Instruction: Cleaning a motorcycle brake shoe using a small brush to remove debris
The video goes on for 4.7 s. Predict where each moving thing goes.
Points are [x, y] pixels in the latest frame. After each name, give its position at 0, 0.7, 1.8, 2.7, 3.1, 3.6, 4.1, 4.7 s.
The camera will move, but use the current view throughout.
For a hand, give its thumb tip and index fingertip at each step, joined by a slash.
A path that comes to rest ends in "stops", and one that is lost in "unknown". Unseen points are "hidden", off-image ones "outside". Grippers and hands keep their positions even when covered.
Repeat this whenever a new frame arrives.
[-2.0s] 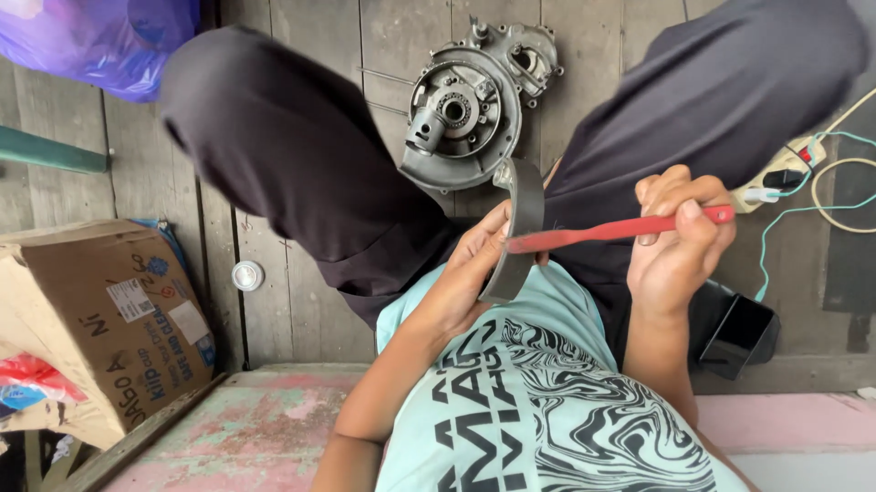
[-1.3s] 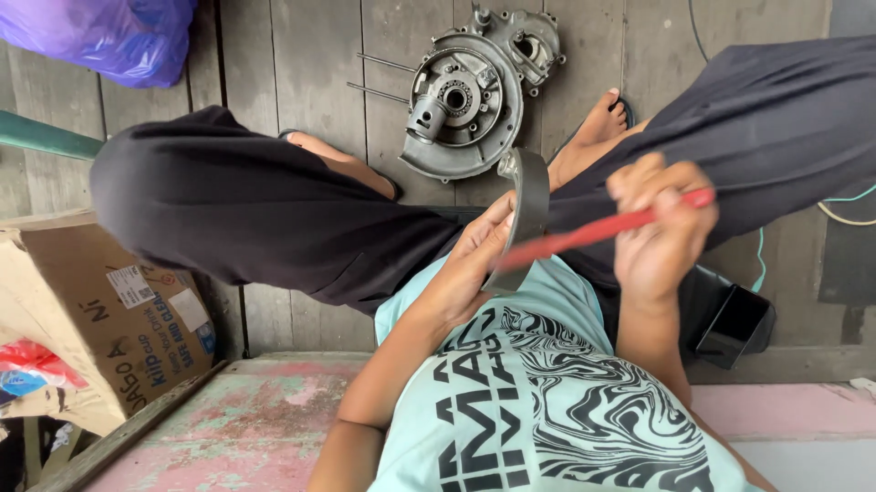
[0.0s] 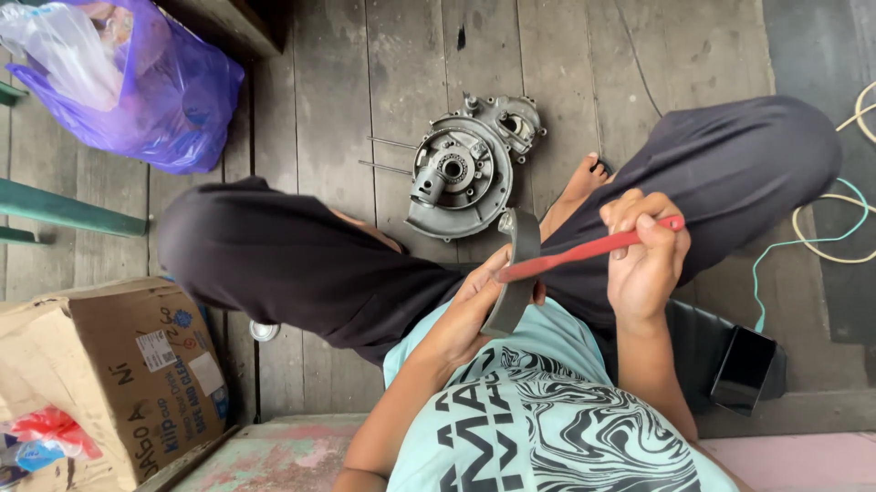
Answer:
small red-handled brush: [590, 249] [539, 296] [575, 235] [589, 234] [587, 242] [608, 227] [585, 255] [556, 281]
left hand: [515, 262]/[529, 273] [509, 263]/[531, 258] [503, 265]/[532, 254] [509, 261]/[531, 249] [511, 263]/[535, 251] [512, 264]/[532, 262] [514, 258]/[533, 257] [511, 255]/[524, 263]
right hand: [639, 217]/[624, 240] [585, 246]/[571, 267] [627, 202]/[607, 224] [642, 203]/[623, 224] [638, 208]/[619, 227] [665, 199]/[644, 217] [640, 216]/[621, 237] [606, 230]/[592, 251]

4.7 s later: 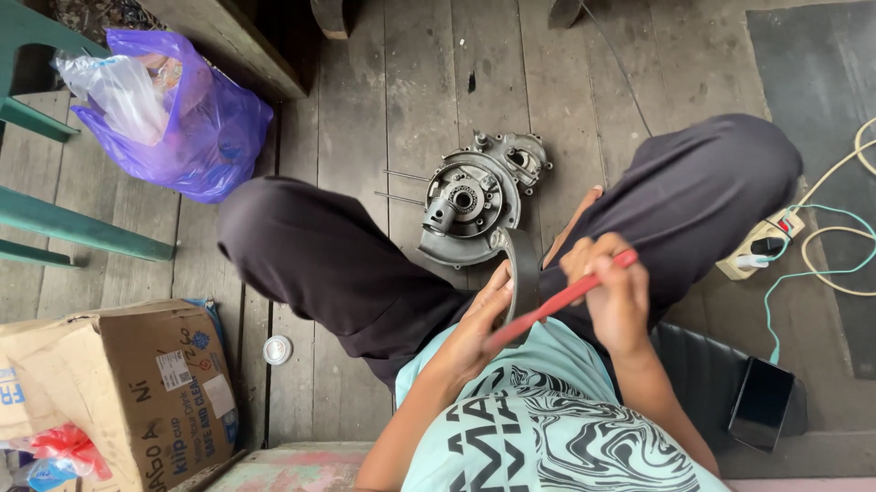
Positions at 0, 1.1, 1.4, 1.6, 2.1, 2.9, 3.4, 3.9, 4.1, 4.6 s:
small red-handled brush: [558, 302] [580, 279] [594, 258] [552, 303] [571, 280] [576, 276] [594, 250] [596, 245] [557, 298] [569, 286]
left hand: [515, 275]/[528, 283] [519, 273]/[530, 282] [519, 276]/[530, 292] [519, 276]/[527, 289] [521, 272]/[529, 285] [520, 268]/[531, 280] [516, 271]/[524, 283] [521, 274]/[533, 268] [518, 273]/[534, 266] [517, 272]/[529, 282]
right hand: [605, 253]/[593, 274] [623, 240]/[611, 263] [640, 229]/[626, 250] [596, 249]/[585, 270] [616, 237]/[605, 258] [623, 234]/[612, 254] [642, 222]/[631, 240] [639, 221]/[628, 239] [600, 244]/[592, 267] [608, 237]/[598, 254]

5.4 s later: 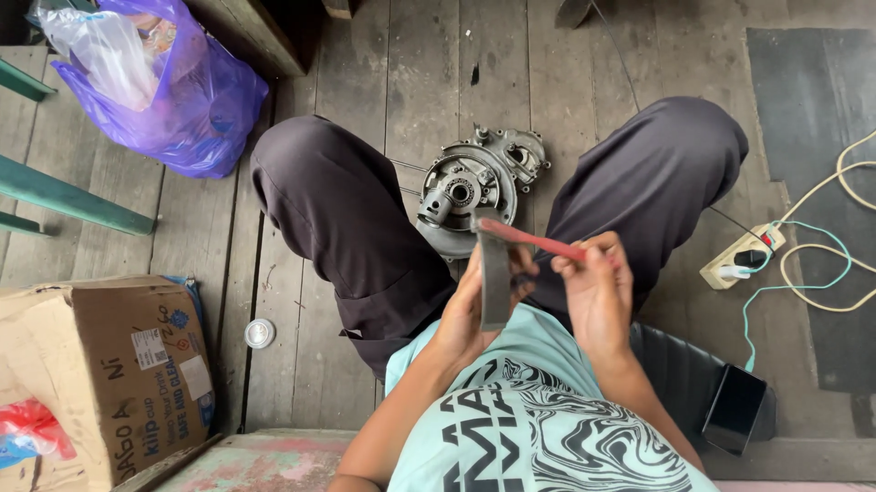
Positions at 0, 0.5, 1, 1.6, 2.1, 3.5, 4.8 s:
curved grey brake shoe: [494, 271] [485, 260] [469, 197] [472, 104] [485, 88] [484, 90] [466, 83]
small red-handled brush: [545, 245] [506, 259] [479, 183] [479, 96] [495, 78] [491, 83] [473, 77]
left hand: [483, 270]/[501, 229] [474, 262]/[499, 241] [464, 210]/[482, 179] [468, 106]/[484, 93] [482, 88]/[502, 72] [481, 91]/[497, 81] [465, 81]/[478, 71]
right hand: [594, 246]/[587, 250] [513, 300]/[518, 282] [780, 221]/[773, 208] [576, 167]/[593, 122] [584, 158]/[609, 127] [596, 153]/[613, 130] [593, 150]/[600, 137]

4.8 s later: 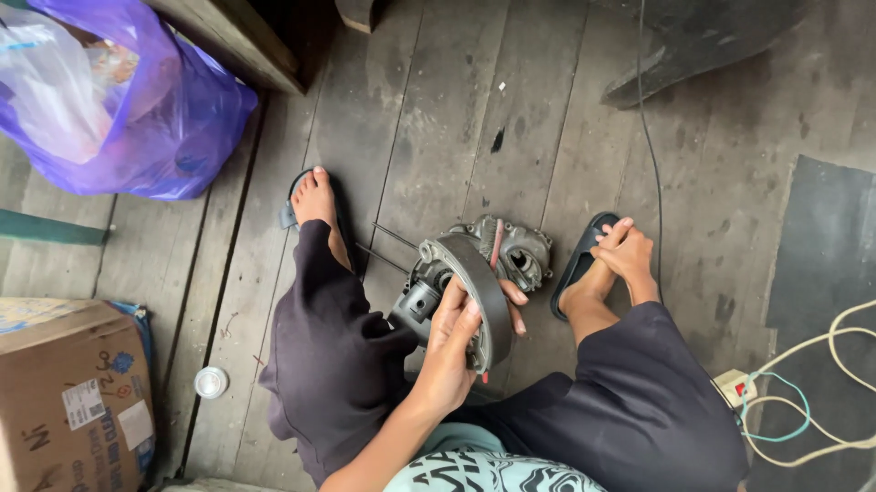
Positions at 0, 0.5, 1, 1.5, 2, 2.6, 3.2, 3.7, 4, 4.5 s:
curved grey brake shoe: [482, 294] [488, 291] [492, 297] [471, 293] [473, 286] [491, 267] [445, 355] [282, 365] [253, 379] [258, 376]
small red-handled brush: [491, 290] [497, 287] [500, 293] [480, 286] [487, 284] [504, 261] [459, 352] [299, 357] [272, 362] [277, 362]
left hand: [480, 303]/[499, 271] [486, 297]/[505, 268] [486, 305]/[508, 278] [466, 304]/[486, 274] [467, 303]/[492, 288] [488, 282]/[504, 235] [436, 387]/[465, 329] [267, 392]/[308, 321] [236, 399]/[282, 340] [254, 389]/[287, 332]
right hand: [598, 251]/[609, 235] [600, 251]/[614, 237] [602, 248]/[612, 234] [605, 241]/[640, 210] [591, 251]/[606, 260] [541, 271]/[551, 276] [587, 207]/[585, 206] [495, 204]/[492, 186] [371, 188]/[352, 164] [357, 191]/[349, 173]

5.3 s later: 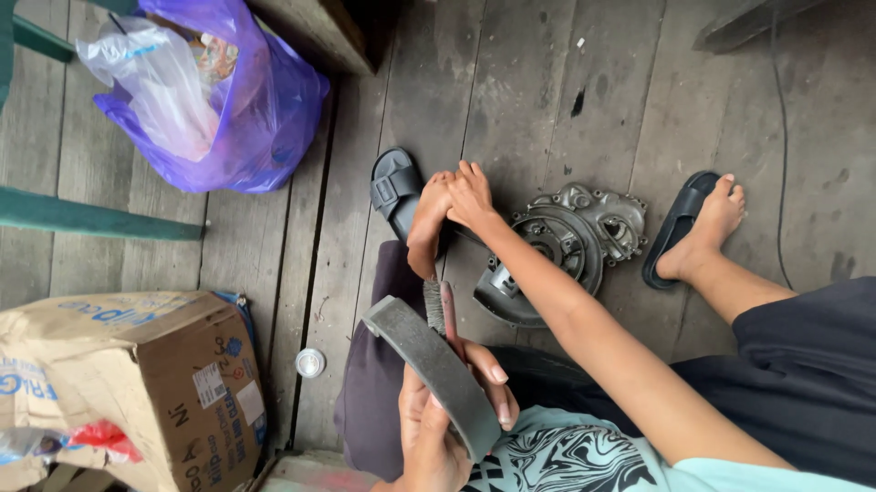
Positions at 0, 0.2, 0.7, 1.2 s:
curved grey brake shoe: [441, 370] [437, 382] [458, 490] outside
small red-handled brush: [454, 357] [455, 364] [480, 477] outside
left hand: [438, 383]/[459, 337] [432, 398]/[448, 340] outside/[476, 433] outside
right hand: [453, 199]/[453, 180] [452, 200]/[451, 180] [473, 201]/[454, 178] [600, 264]/[573, 217]

